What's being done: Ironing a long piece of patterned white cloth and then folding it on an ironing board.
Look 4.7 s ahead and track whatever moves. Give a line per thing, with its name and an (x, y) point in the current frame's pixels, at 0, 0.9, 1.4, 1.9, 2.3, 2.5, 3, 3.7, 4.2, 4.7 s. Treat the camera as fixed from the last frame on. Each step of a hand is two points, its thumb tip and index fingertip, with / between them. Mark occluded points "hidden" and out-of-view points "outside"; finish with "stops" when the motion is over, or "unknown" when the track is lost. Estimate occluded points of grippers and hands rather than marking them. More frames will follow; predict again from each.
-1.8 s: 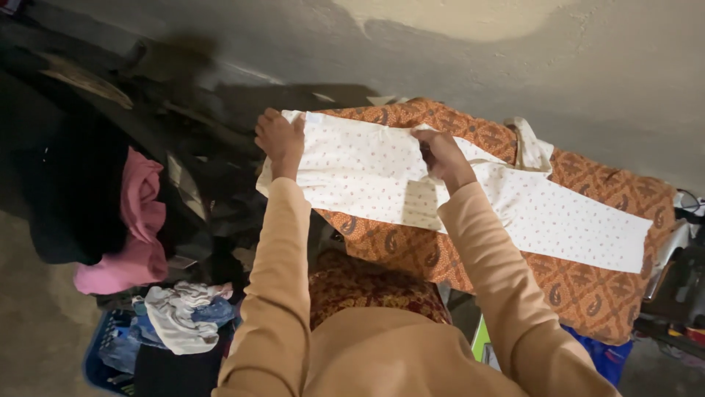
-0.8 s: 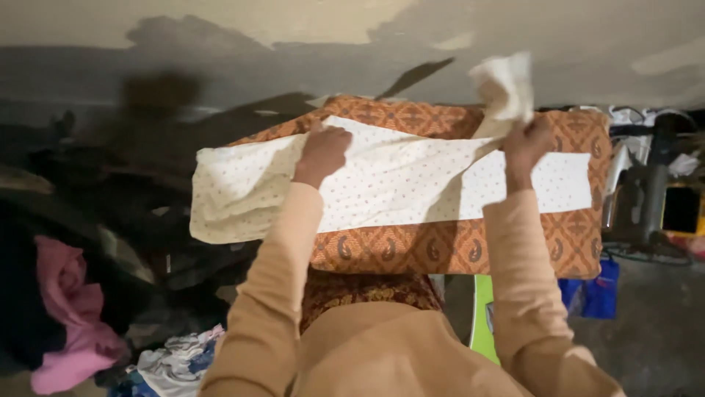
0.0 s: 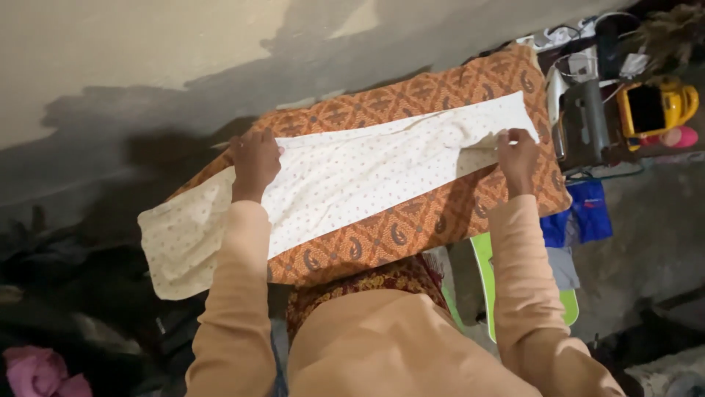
white patterned trousers: (347, 179) (355, 193) (342, 194) (343, 192) (345, 189) (347, 189) (336, 182) (347, 173) (356, 168) (362, 164)
left hand: (279, 150)/(271, 143) (294, 169)/(286, 164) (299, 165)/(292, 165) (295, 177)/(292, 169) (295, 171)/(292, 161) (353, 161)/(356, 141) (413, 157)/(412, 148) (422, 147)/(417, 141) (453, 139)/(448, 136) (479, 115)/(471, 116)
right hand: (505, 130)/(513, 127) (568, 143)/(577, 141) (493, 136)/(504, 146) (545, 145)/(537, 146) (561, 142)/(555, 141) (515, 147)/(523, 134) (512, 168)/(527, 170) (522, 146)/(532, 152) (526, 137)/(532, 145) (523, 136)/(533, 143)

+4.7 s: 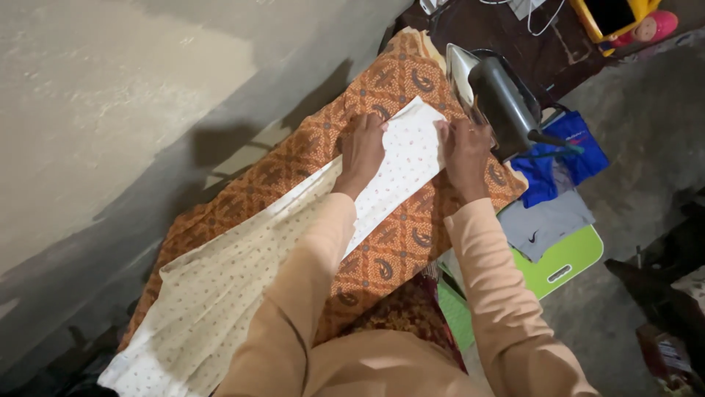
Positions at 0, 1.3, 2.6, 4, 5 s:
white patterned trousers: (289, 228) (290, 219) (270, 228) (289, 215) (293, 218)
left hand: (384, 125)/(378, 127) (404, 116)/(389, 99) (355, 138)/(347, 129) (390, 112)/(377, 113) (403, 113)/(400, 102)
right hand: (437, 126)/(450, 129) (429, 158)/(436, 146) (429, 145)/(423, 146) (423, 147)/(447, 136) (432, 163)/(441, 148)

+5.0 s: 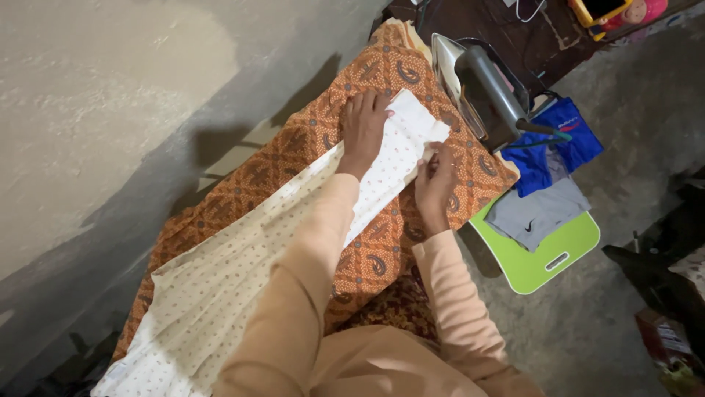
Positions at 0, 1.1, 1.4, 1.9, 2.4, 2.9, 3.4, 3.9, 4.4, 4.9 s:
white patterned trousers: (281, 223) (278, 250) (275, 256) (270, 273) (261, 283) (264, 279) (263, 276) (273, 277) (273, 277) (282, 274)
clothes iron with grey handle: (480, 93) (486, 95) (468, 104) (407, 161) (391, 170) (402, 184) (401, 192) (351, 197) (412, 135) (381, 201)
left hand: (390, 110)/(386, 100) (320, 186)/(313, 182) (316, 188)/(308, 185) (314, 205)/(309, 202) (288, 219)/(288, 211) (304, 216)/(306, 208) (303, 195)/(304, 192) (327, 233)/(309, 222) (348, 244)/(292, 220) (267, 241)/(248, 235)
right hand: (422, 161)/(430, 145) (487, 80)/(515, 73) (465, 88)/(499, 83) (397, 168)/(429, 143) (387, 177)/(415, 143) (393, 195)/(420, 165) (390, 204)/(416, 175) (339, 209)/(371, 179) (402, 130)/(433, 111) (375, 207)/(407, 184)

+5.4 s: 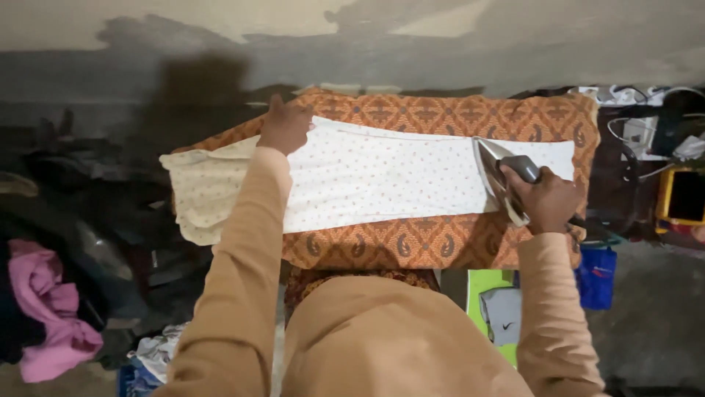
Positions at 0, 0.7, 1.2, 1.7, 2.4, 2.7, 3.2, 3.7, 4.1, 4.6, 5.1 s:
white patterned trousers: (358, 176) (346, 177) (335, 171) (318, 193) (304, 217) (306, 210) (284, 223) (306, 211) (323, 204) (298, 207) (307, 181)
clothes iron with grey handle: (512, 179) (409, 166) (406, 159) (334, 161) (274, 176) (273, 164) (237, 174) (218, 205) (231, 218) (256, 164) (287, 219)
left hand: (311, 123)/(307, 116) (311, 113)/(309, 100) (206, 188)/(160, 201) (188, 210)/(155, 214) (178, 213)/(165, 211) (182, 217)/(175, 217) (178, 222)/(172, 222) (197, 249)/(188, 247) (194, 239)/(195, 235) (193, 239)/(172, 251) (191, 245)/(185, 241)
right hand: (503, 172)/(536, 183) (391, 170)/(425, 162) (388, 160)/(424, 150) (322, 165)/(355, 152) (259, 184)/(291, 159) (259, 172)/(298, 151) (221, 181)/(258, 157) (212, 218)/(233, 181) (224, 227)/(258, 207) (245, 171)/(281, 151) (276, 231)/(307, 209)

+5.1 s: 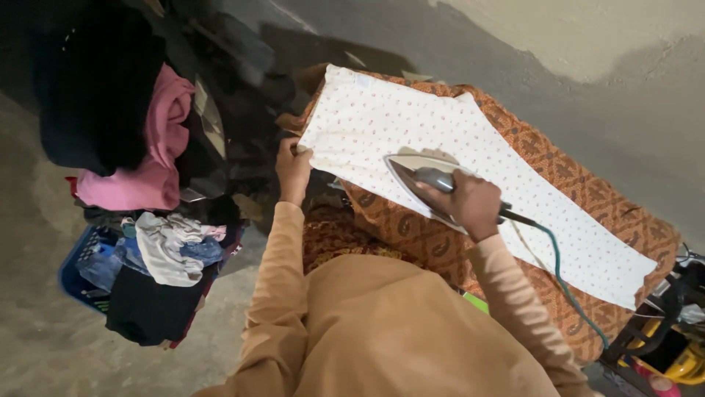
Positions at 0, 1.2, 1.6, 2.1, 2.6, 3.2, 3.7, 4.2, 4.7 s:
white patterned trousers: (468, 163) (478, 196) (489, 169) (478, 179) (482, 191) stops
clothes iron with grey handle: (432, 184) (484, 134) (435, 175) (387, 166) (517, 137) (491, 231) (474, 194) (564, 240) (569, 269)
left hand: (310, 149)/(304, 142) (403, 179)/(397, 146) (325, 138)/(297, 121) (319, 130)/(308, 122) (437, 177)/(438, 144) (427, 169)/(433, 140) (439, 161)/(436, 133) (479, 204)/(487, 173) (476, 201)/(486, 172)
right hand: (420, 188)/(451, 186) (476, 124)/(503, 133) (421, 178)/(450, 185) (376, 169)/(408, 165) (511, 124)/(540, 128) (474, 242)/(498, 235) (459, 197)/(486, 202) (559, 230)/(575, 250) (564, 267)/(584, 283)

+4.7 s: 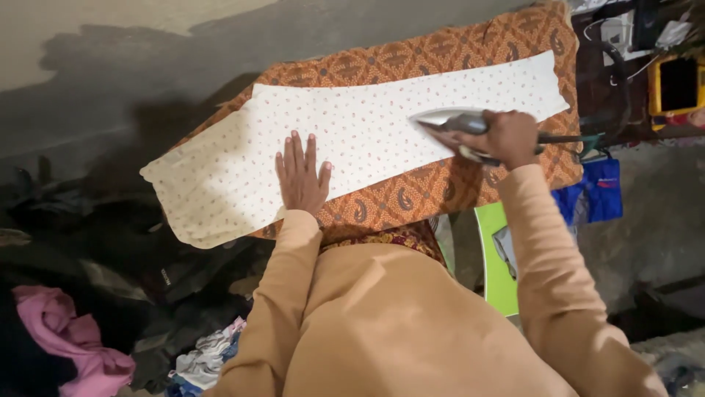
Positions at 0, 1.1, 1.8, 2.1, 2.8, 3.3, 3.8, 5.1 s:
clothes iron with grey handle: (463, 132) (522, 114) (310, 162) (288, 116) (266, 169) (214, 181) (265, 184) (543, 105)
left hand: (328, 163)/(310, 134) (350, 172)/(326, 137) (244, 160)/(217, 146) (249, 163)/(218, 149) (195, 185)/(161, 180) (172, 193)/(168, 196) (208, 189)/(186, 179) (349, 153)/(333, 124)
right hand: (454, 136)/(488, 130) (517, 97)/(549, 111) (293, 167)/(323, 154) (270, 118)/(299, 101) (252, 172)/(285, 158) (201, 189)/(237, 170) (258, 193)/(284, 169) (545, 89)/(576, 100)

